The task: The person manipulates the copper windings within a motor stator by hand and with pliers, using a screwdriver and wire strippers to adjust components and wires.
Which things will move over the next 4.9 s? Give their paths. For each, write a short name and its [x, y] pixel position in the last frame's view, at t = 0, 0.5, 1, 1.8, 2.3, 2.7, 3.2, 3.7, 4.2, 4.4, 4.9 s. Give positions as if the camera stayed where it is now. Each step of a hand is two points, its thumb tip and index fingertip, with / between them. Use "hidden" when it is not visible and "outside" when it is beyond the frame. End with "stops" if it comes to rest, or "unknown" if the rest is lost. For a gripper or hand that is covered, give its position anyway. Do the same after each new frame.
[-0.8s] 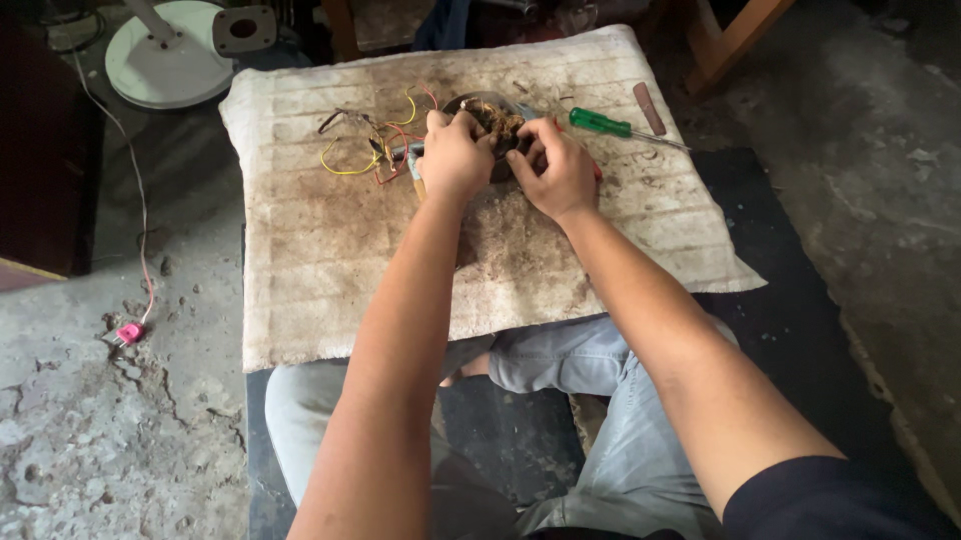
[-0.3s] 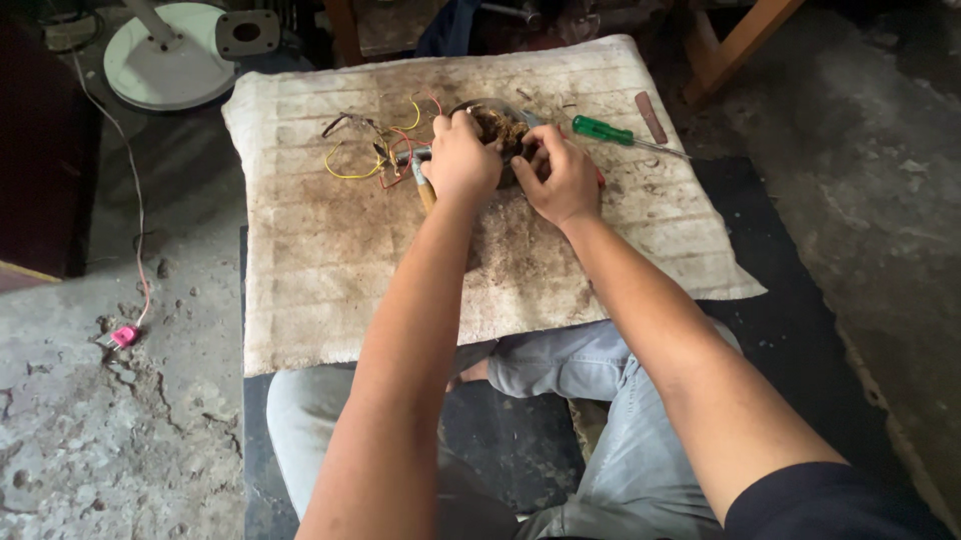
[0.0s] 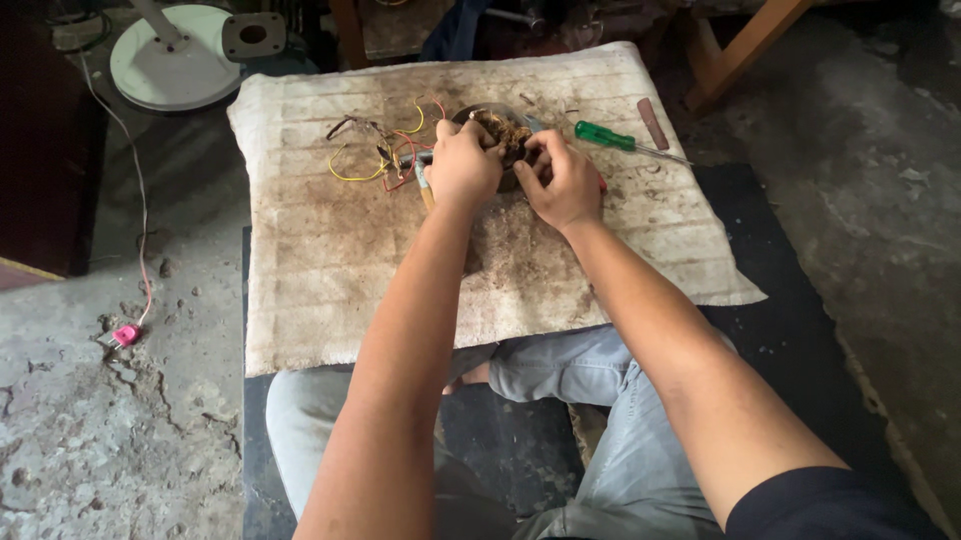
left hand: [501, 151]/[487, 145] [499, 151]/[484, 146] [502, 150]/[485, 150] [499, 153]/[478, 147] [502, 152]/[479, 148] [500, 155]/[473, 162] [502, 153]/[487, 147] [488, 145]/[485, 140] [484, 136]/[478, 137] [492, 149]/[482, 141] [498, 151]/[484, 142]

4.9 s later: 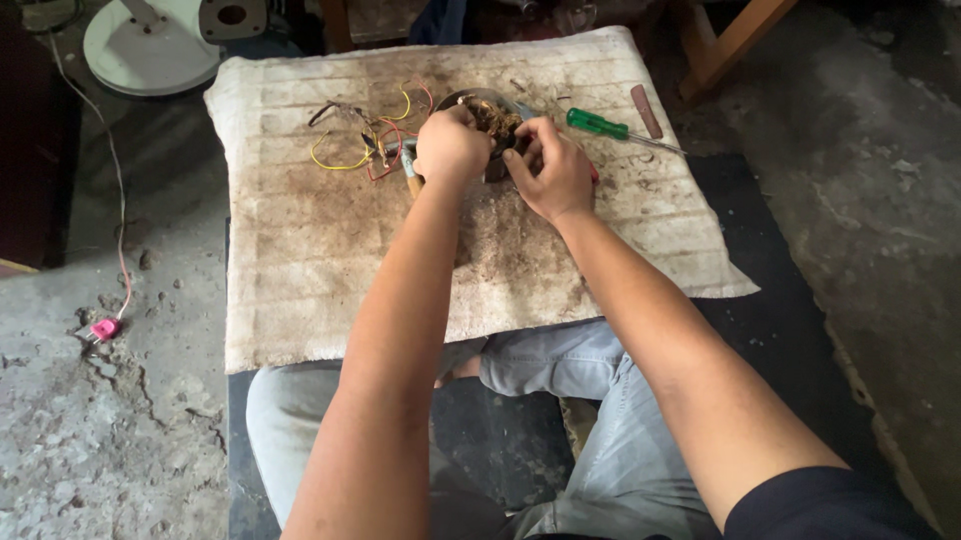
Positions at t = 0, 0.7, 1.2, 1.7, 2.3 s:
left hand: [487, 140]/[473, 131] [492, 145]/[471, 141] [498, 150]/[469, 144] [493, 158]/[467, 144] [488, 167]/[462, 142]

